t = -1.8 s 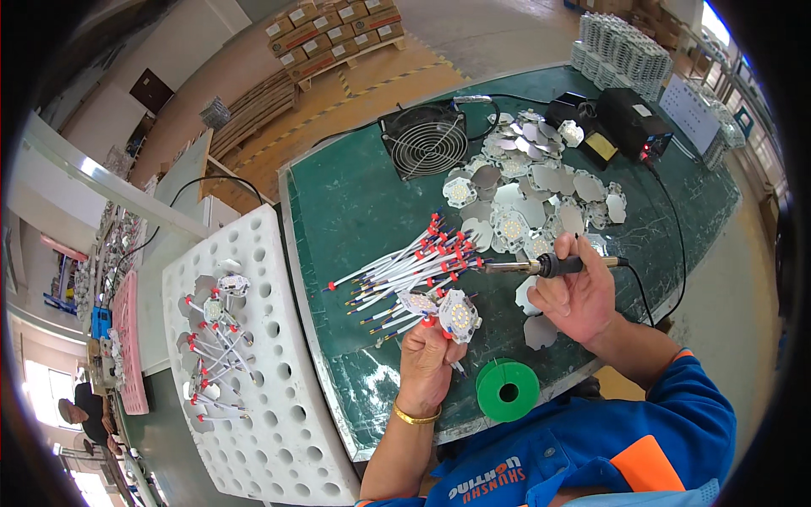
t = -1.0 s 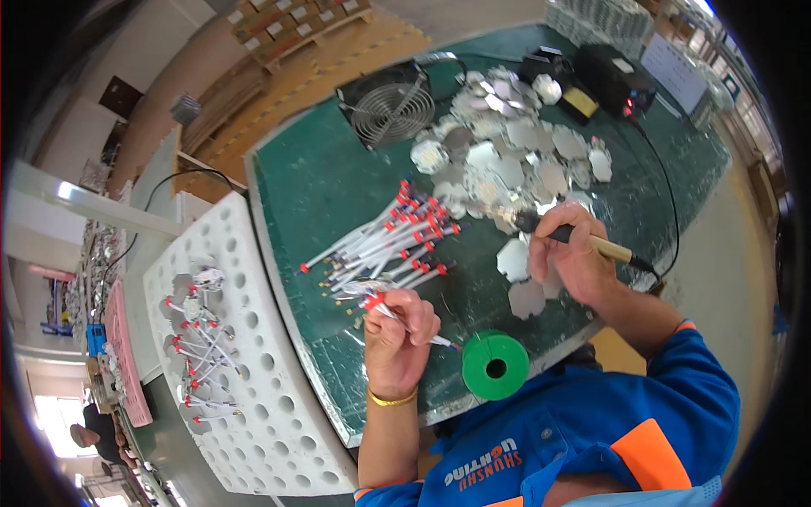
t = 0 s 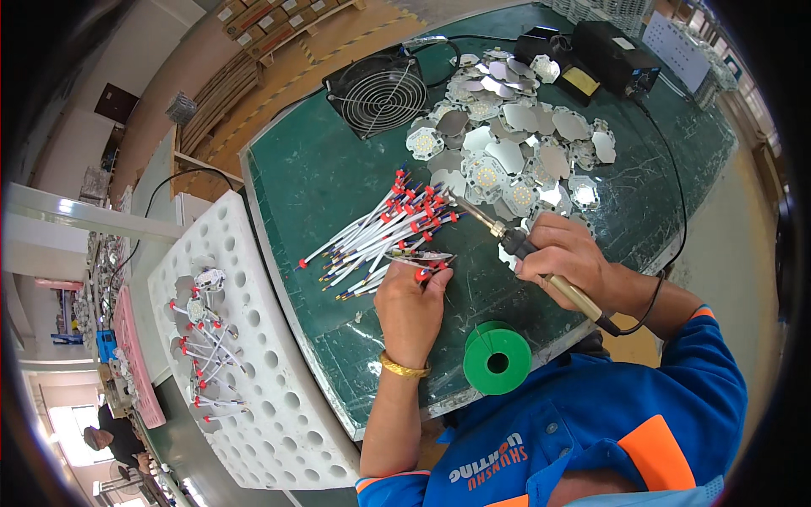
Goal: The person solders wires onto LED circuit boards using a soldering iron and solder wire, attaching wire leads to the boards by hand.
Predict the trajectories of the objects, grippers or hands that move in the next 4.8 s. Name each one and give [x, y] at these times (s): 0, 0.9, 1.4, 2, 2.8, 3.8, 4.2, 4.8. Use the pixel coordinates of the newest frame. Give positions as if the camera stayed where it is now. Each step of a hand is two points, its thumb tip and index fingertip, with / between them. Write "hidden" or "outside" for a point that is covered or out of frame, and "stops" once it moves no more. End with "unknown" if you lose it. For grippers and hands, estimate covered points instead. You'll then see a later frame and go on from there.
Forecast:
soldering iron: [532, 257] [500, 248] [498, 217] [509, 216] [506, 240] [501, 249] [502, 226] [492, 254]
bunch of LED boards with wire leads: [421, 265] [399, 276] [393, 287] [396, 282] [392, 294] [401, 280] [396, 288] [414, 290]
white LED board with metal back: [511, 256] [455, 269] [472, 257] [486, 246] [481, 263] [479, 277] [481, 253] [475, 273]
left hand: [442, 273]/[432, 257] [438, 274]/[428, 261] [446, 279]/[438, 260] [443, 288]/[443, 267] [461, 286]/[455, 269] [451, 280]/[458, 270] [451, 284]/[453, 275] [464, 299]/[454, 286]
right hand: [531, 277]/[529, 269] [477, 302]/[491, 281] [483, 259]/[487, 226] [494, 247]/[501, 219] [493, 266]/[499, 254] [495, 275]/[498, 264] [492, 254]/[496, 241] [488, 276]/[484, 263]

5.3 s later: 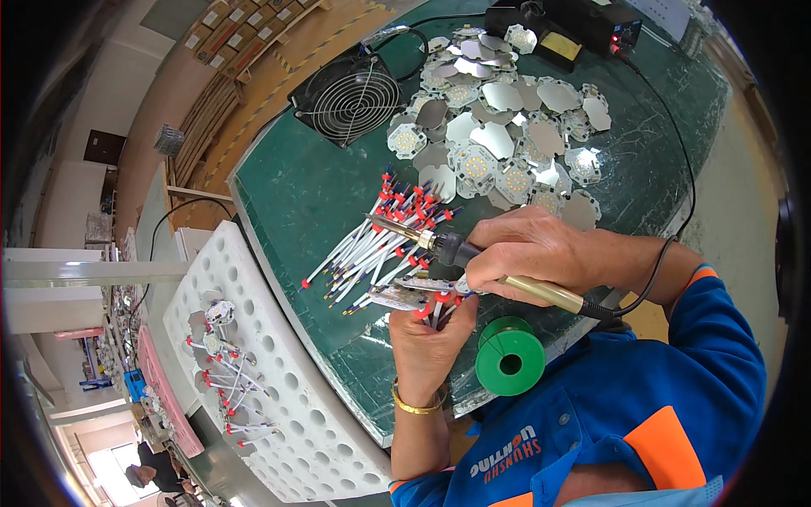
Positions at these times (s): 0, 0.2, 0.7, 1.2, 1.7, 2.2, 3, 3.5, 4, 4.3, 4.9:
soldering iron: [485, 264] [485, 261] [568, 302] [594, 348] [589, 346] [587, 347] [586, 348] [583, 345] [567, 295] [489, 268] [512, 274]
bunch of LED boards with wire leads: [418, 297] [418, 297] [412, 332] [423, 335] [422, 334] [423, 332] [423, 335] [421, 334] [423, 323] [422, 316] [414, 317]
white LED board with metal back: [466, 285] [466, 284] [475, 304] [491, 308] [488, 305] [488, 302] [490, 304] [485, 299] [488, 298] [475, 293] [485, 294]
left hand: [473, 300]/[463, 297] [474, 299]/[465, 301] [467, 327]/[464, 331] [480, 334]/[475, 340] [479, 331]/[474, 335] [479, 327]/[476, 339] [479, 328]/[475, 343] [477, 327]/[474, 341] [477, 324]/[476, 336] [473, 313]/[475, 310] [464, 311]/[463, 294]
right hand: [488, 287]/[475, 280] [487, 291]/[475, 279] [592, 366]/[571, 324] [602, 356]/[588, 367] [595, 352]/[583, 364] [592, 355]/[581, 365] [593, 353]/[582, 362] [589, 352]/[579, 360] [567, 315]/[558, 311] [486, 290]/[479, 280] [495, 296]/[500, 292]

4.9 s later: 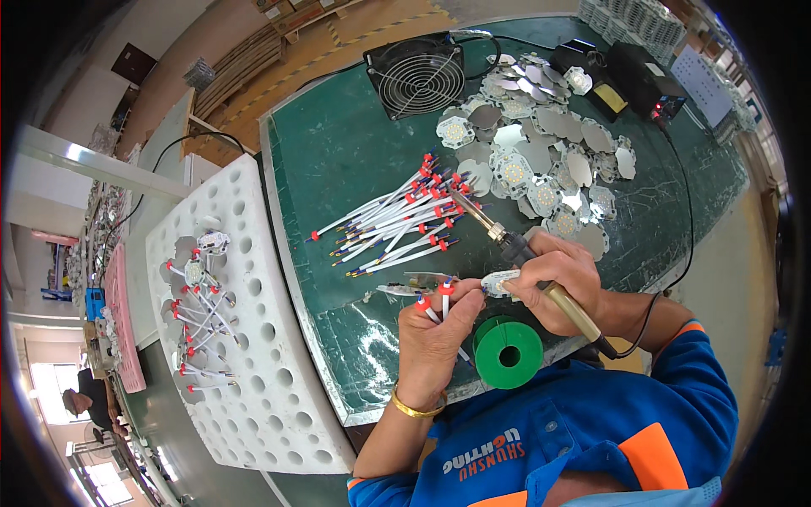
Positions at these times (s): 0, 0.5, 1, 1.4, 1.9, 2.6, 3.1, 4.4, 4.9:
soldering iron: [532, 269] [538, 280] [547, 284] [594, 327] [591, 351] [588, 353] [589, 333] [581, 332] [544, 266]
bunch of LED boards with wire leads: [424, 290] [430, 303] [433, 310] [442, 327] [445, 332] [445, 329] [440, 298] [441, 283] [432, 264]
white LED board with metal back: [501, 283] [506, 295] [510, 295] [513, 310] [516, 319] [516, 319] [508, 308] [507, 296] [505, 284]
left hand: [476, 295]/[477, 281] [482, 305]/[485, 298] [483, 307]/[483, 299] [487, 323]/[472, 306] [487, 331]/[477, 311] [489, 328]/[476, 310] [482, 313]/[482, 304] [479, 297]/[479, 291] [475, 280]/[477, 276]
right hand: [509, 287]/[521, 281] [509, 297]/[532, 289] [526, 311]/[539, 294] [584, 359]/[589, 338] [594, 359]/[588, 363] [587, 358]/[579, 364] [586, 348]/[583, 348] [578, 343]/[570, 340] [533, 291]/[537, 274]

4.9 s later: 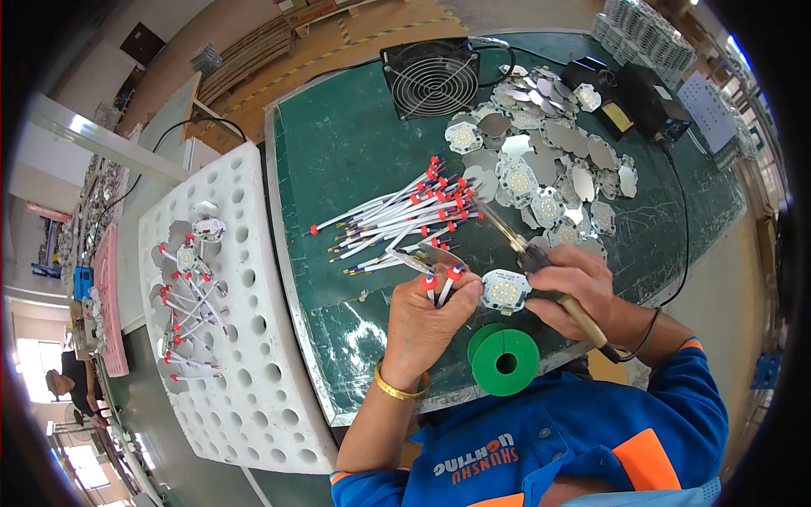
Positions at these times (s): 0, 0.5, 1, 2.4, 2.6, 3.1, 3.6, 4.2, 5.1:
soldering iron: [545, 275] [542, 265] [534, 265] [579, 255] [607, 258] [681, 223] [683, 205] [691, 215] [652, 178]
bunch of LED boards with wire leads: [431, 267] [418, 265] [450, 268] [186, 283] [191, 247] stops
left hand: [475, 286]/[476, 281] [474, 274]/[483, 271] [480, 275]/[493, 284] [175, 317]/[166, 299] [237, 282]/[221, 258] [440, 233]/[438, 207] [450, 227]/[451, 206] [453, 234]/[452, 213] [452, 234]/[455, 214]
right hand: [531, 300]/[538, 282] [524, 289]/[535, 269] [519, 288]/[530, 263] [560, 261]/[559, 247] [608, 261]/[597, 250] [701, 219]/[688, 215] [699, 201]/[689, 198] [681, 224]/[688, 213] [646, 179]/[650, 166]

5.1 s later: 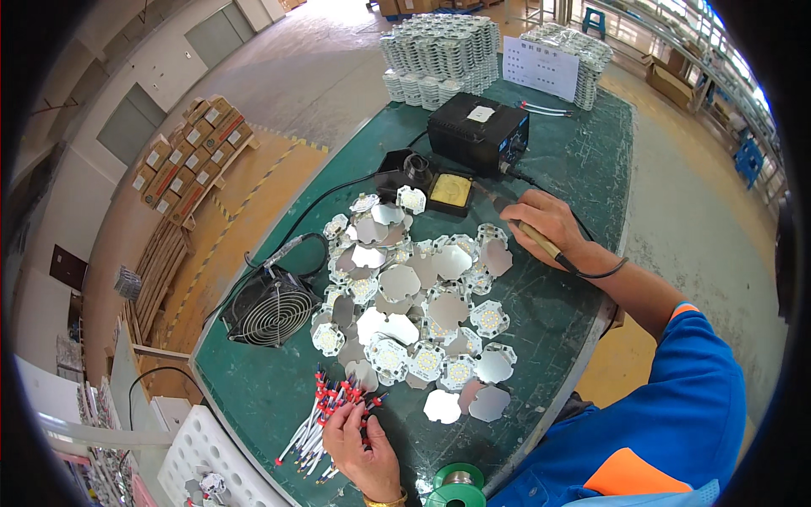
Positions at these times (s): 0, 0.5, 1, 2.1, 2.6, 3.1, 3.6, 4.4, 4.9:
soldering iron: [522, 223] [525, 225] [527, 216] [560, 189] [530, 178] [556, 214] [514, 256] [404, 408] [394, 396]
white LED board with metal back: hidden hidden hidden hidden hidden hidden [486, 270] [385, 433] [380, 424]
left hand: [370, 420]/[360, 408] [374, 421]/[363, 408] [373, 420]/[361, 408] [375, 421]/[363, 407] [372, 422]/[361, 409] [369, 418]/[360, 405] [352, 422]/[345, 413] [380, 446]/[368, 441] [376, 448]/[373, 444]
right hand: [518, 226]/[511, 217] [522, 224]/[517, 218] [527, 219]/[521, 214] [574, 169]/[561, 180] [527, 173]/[523, 174] [544, 227]/[540, 212] [512, 269]/[504, 260] [401, 424]/[393, 423] [392, 424]/[387, 408]

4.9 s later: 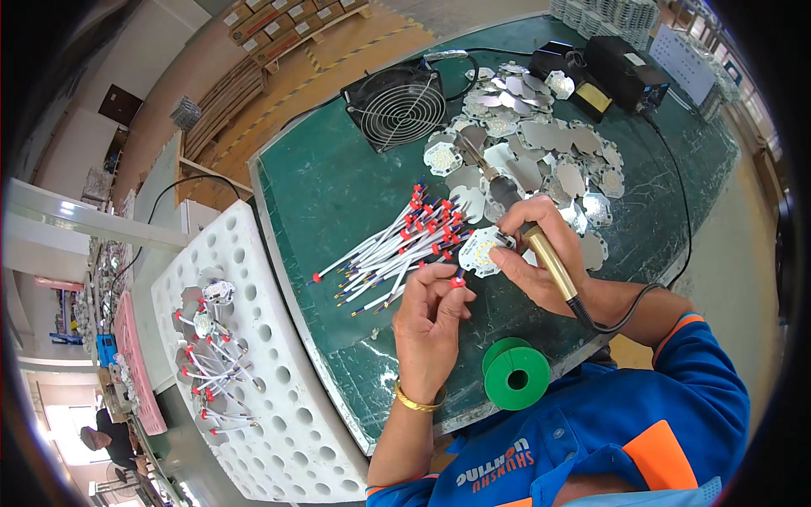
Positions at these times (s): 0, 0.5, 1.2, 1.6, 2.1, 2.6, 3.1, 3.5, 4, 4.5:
soldering iron: [520, 218] [523, 219] [526, 234] [515, 235] [508, 245] [508, 248] [591, 314] [603, 376] [589, 383] [590, 382]
white LED board with metal back: [483, 251] [484, 254] [484, 261] [481, 262] [478, 273] [476, 276] [490, 313] [493, 326] [494, 328] [499, 330]
white wire lead with red plug: [456, 284] [467, 293] [457, 282] [457, 294] [457, 301] [458, 302] [467, 343] [470, 357] stops
left hand: [456, 284]/[454, 279] [469, 293]/[477, 281] [459, 285]/[465, 278] [471, 290]/[466, 283] [471, 296]/[467, 284] [472, 298]/[470, 293] [481, 338]/[479, 332] [485, 351]/[481, 345] [483, 354]/[478, 346] [492, 355]/[482, 348]
right hand: [496, 255]/[510, 227] [499, 255]/[513, 229] [499, 269]/[509, 255] [497, 262]/[506, 242] [494, 275]/[498, 253] [493, 277]/[497, 257] [581, 369]/[574, 324] [612, 414]/[597, 387] [591, 414]/[585, 390] [592, 412]/[584, 390]

